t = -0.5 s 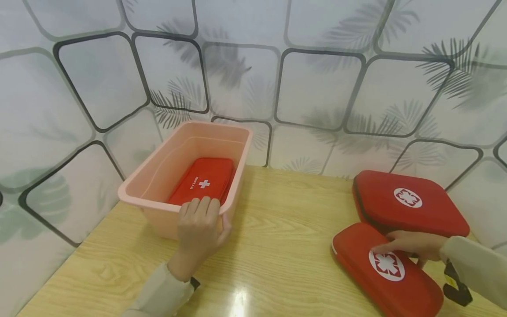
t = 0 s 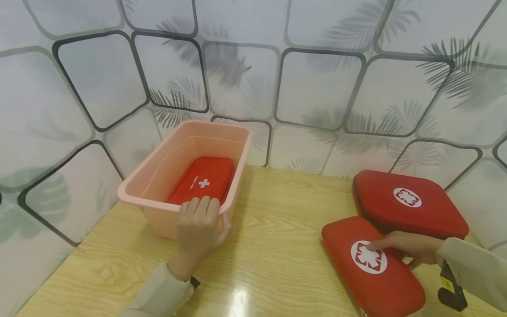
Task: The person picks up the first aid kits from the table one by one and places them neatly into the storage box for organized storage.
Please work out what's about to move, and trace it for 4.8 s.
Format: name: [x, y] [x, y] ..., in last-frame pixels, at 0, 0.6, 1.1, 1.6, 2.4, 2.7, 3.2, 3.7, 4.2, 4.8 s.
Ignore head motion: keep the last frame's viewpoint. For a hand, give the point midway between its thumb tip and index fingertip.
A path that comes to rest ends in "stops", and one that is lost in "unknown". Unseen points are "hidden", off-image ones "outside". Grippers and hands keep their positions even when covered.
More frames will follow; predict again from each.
small red first aid kit with round logo and white zipper: [370, 262] [349, 255] [339, 252] [330, 239] [318, 167] [305, 144] [264, 125] [227, 126] [199, 133] [189, 142]
right hand: [371, 249] [358, 237] [344, 236] [337, 226] [337, 154] [323, 130] [280, 108] [244, 112] [215, 119] [205, 127]

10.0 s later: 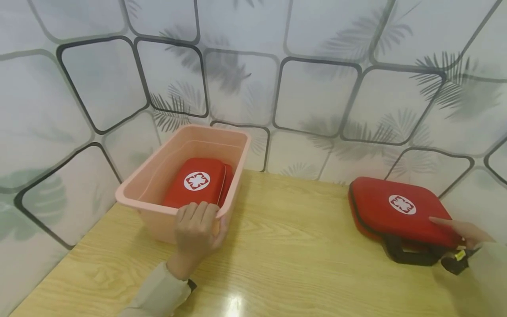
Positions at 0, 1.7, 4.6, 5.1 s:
large red first aid kit with black handle: [402, 210] hidden [384, 215] [384, 215]

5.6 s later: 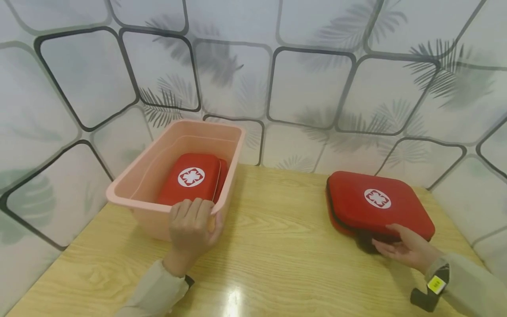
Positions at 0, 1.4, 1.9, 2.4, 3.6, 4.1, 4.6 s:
large red first aid kit with black handle: [378, 205] hidden [372, 208] [373, 209] [371, 201] [361, 196] hidden

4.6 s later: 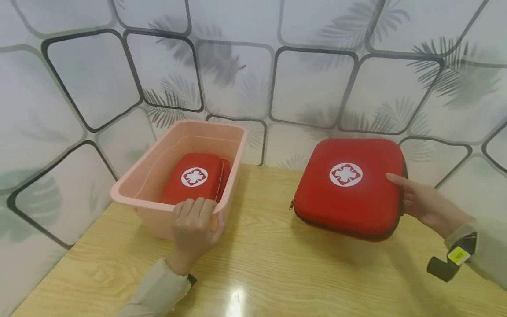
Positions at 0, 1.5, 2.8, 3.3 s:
large red first aid kit with black handle: hidden [251, 115] [184, 153] [186, 161]
left hand: [215, 208] [190, 143] [142, 174] [153, 180]

